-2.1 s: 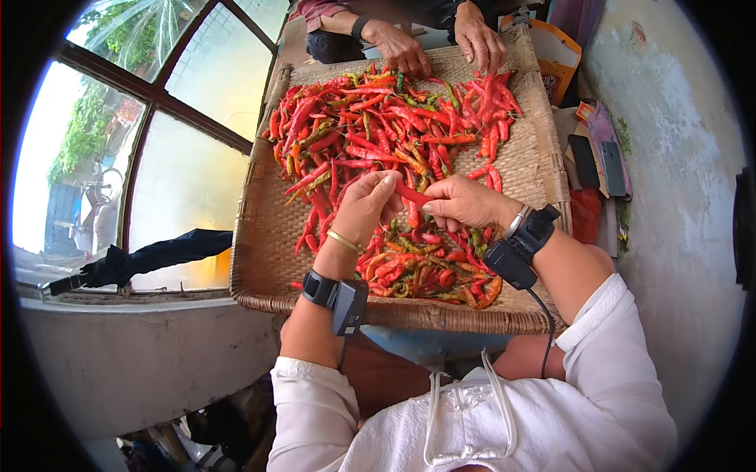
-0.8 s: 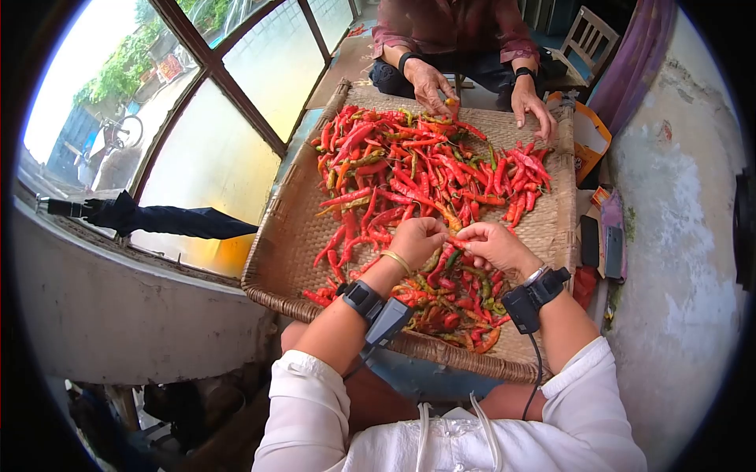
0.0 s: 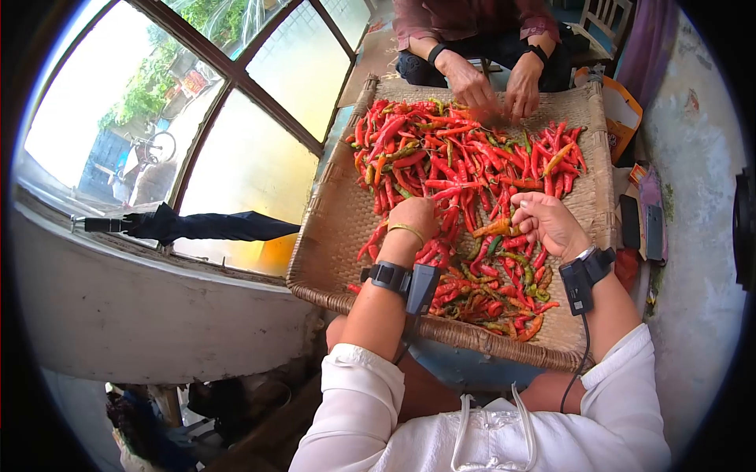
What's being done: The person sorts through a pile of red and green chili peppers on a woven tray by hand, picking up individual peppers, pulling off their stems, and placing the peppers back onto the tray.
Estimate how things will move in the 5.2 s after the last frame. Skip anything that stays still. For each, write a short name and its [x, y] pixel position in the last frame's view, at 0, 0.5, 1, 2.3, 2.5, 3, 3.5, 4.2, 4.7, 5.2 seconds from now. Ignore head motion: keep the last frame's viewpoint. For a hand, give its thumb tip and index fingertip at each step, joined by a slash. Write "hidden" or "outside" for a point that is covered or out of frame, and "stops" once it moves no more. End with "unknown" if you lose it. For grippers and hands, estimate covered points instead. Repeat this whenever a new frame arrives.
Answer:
green chili pepper: hidden hidden hidden hidden hidden [487, 250] [512, 211] hidden hidden hidden
left hand: [433, 219]/[427, 218] [484, 244]/[477, 238] [485, 220]/[478, 201] [459, 213]/[458, 185] [458, 220]/[457, 199] [472, 178]/[471, 175] [478, 195]/[466, 210] [507, 246]/[494, 246] [452, 228]/[445, 217] [453, 232]/[451, 226]
right hand: [525, 202]/[515, 201] [491, 246]/[487, 238] [513, 210]/[513, 214] [525, 198]/[520, 191] [504, 233]/[504, 213] [504, 253]/[503, 247] [514, 206]/[515, 206] [505, 218]/[505, 224] [546, 182]/[538, 181] [504, 223]/[499, 223]

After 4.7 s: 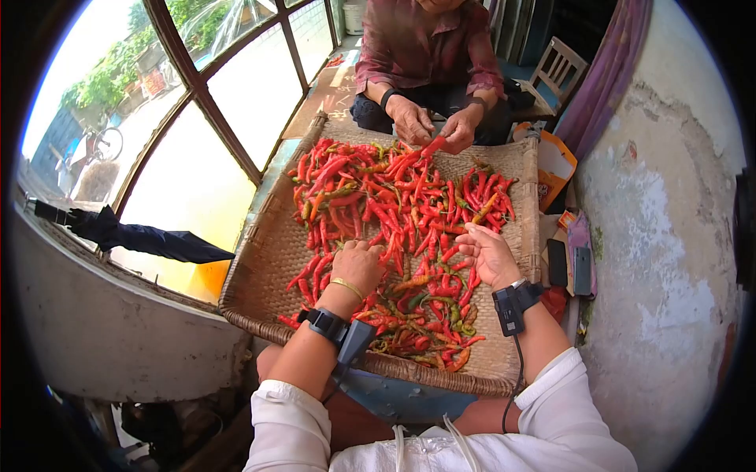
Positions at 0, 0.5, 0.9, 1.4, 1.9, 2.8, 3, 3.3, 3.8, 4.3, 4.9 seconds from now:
red chili pepper: hidden hidden [438, 266] [472, 203] hidden hidden hidden hidden hidden hidden hidden
orange chili pepper: hidden hidden hidden hidden hidden [421, 273] [428, 262] [437, 254] [434, 256] hidden hidden
left hand: [382, 266]/[376, 255] [383, 270]/[381, 265] [421, 278]/[422, 267] [386, 259]/[381, 255] [407, 248]/[407, 246] [412, 274]/[406, 268] [422, 271]/[415, 267] [413, 244]/[414, 248] [399, 230]/[400, 238] [404, 233]/[406, 238] [405, 256]/[407, 260]
right hand: [474, 227]/[467, 226] [432, 264]/[427, 263] [421, 274]/[418, 274] [483, 215]/[478, 211] [414, 283]/[410, 276] [430, 268]/[429, 279] [434, 255]/[434, 266] [450, 237]/[449, 246] [447, 240]/[445, 247] [477, 218]/[469, 221] [447, 244]/[439, 243]

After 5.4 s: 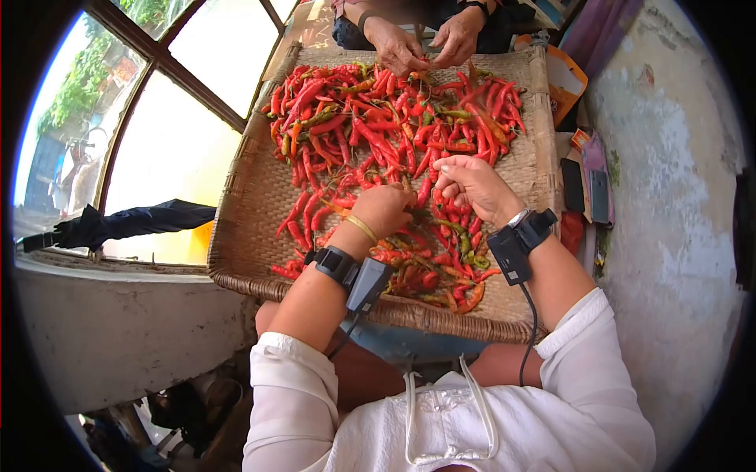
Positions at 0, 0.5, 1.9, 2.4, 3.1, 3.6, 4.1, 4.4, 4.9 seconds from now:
left hand: [408, 216]/[410, 206] [421, 203]/[420, 192] [387, 184]/[382, 156] [405, 205]/[404, 199] [394, 189]/[395, 185] [380, 208]/[375, 191] [411, 214]/[414, 204] [396, 183]/[397, 170] [355, 166]/[349, 153]
right hand: [445, 167]/[436, 168] [428, 195]/[426, 193] [486, 133]/[479, 130] [438, 185]/[431, 176] [426, 215]/[425, 220] [488, 135]/[477, 134] [421, 216]/[419, 200] [423, 209]/[425, 212] [468, 145]/[448, 151]

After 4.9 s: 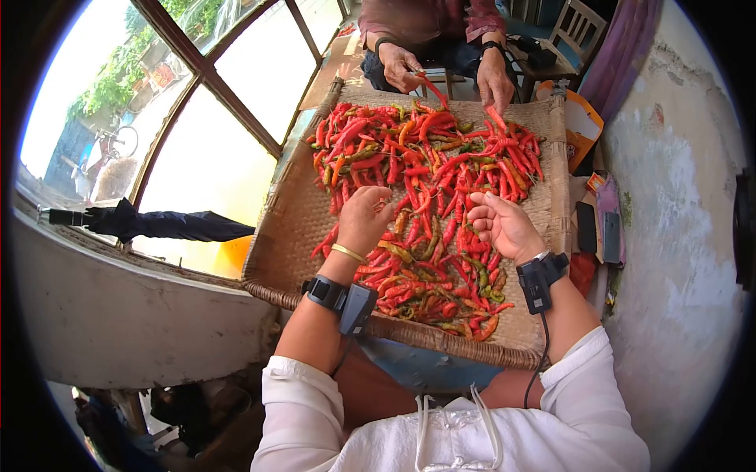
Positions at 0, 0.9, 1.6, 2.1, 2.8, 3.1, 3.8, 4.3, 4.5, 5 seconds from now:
handful of red and green chilies: [350, 144] [365, 147] [367, 144] [362, 142] [424, 246] [434, 269] stops
handful of red chilies: hidden hidden hidden hidden [379, 164] [379, 164] [386, 153] [396, 158] [390, 160] [399, 206]
left hand: [393, 206]/[388, 194] [366, 174]/[351, 142] [370, 177]/[355, 141] [357, 164]/[350, 139] [408, 264]/[415, 230] [384, 216]/[381, 196] [413, 150]/[378, 124] [406, 158]/[383, 126] [387, 158]/[378, 132] [377, 217]/[397, 187]
right hand: [491, 193]/[474, 198] [460, 218]/[451, 225] unknown

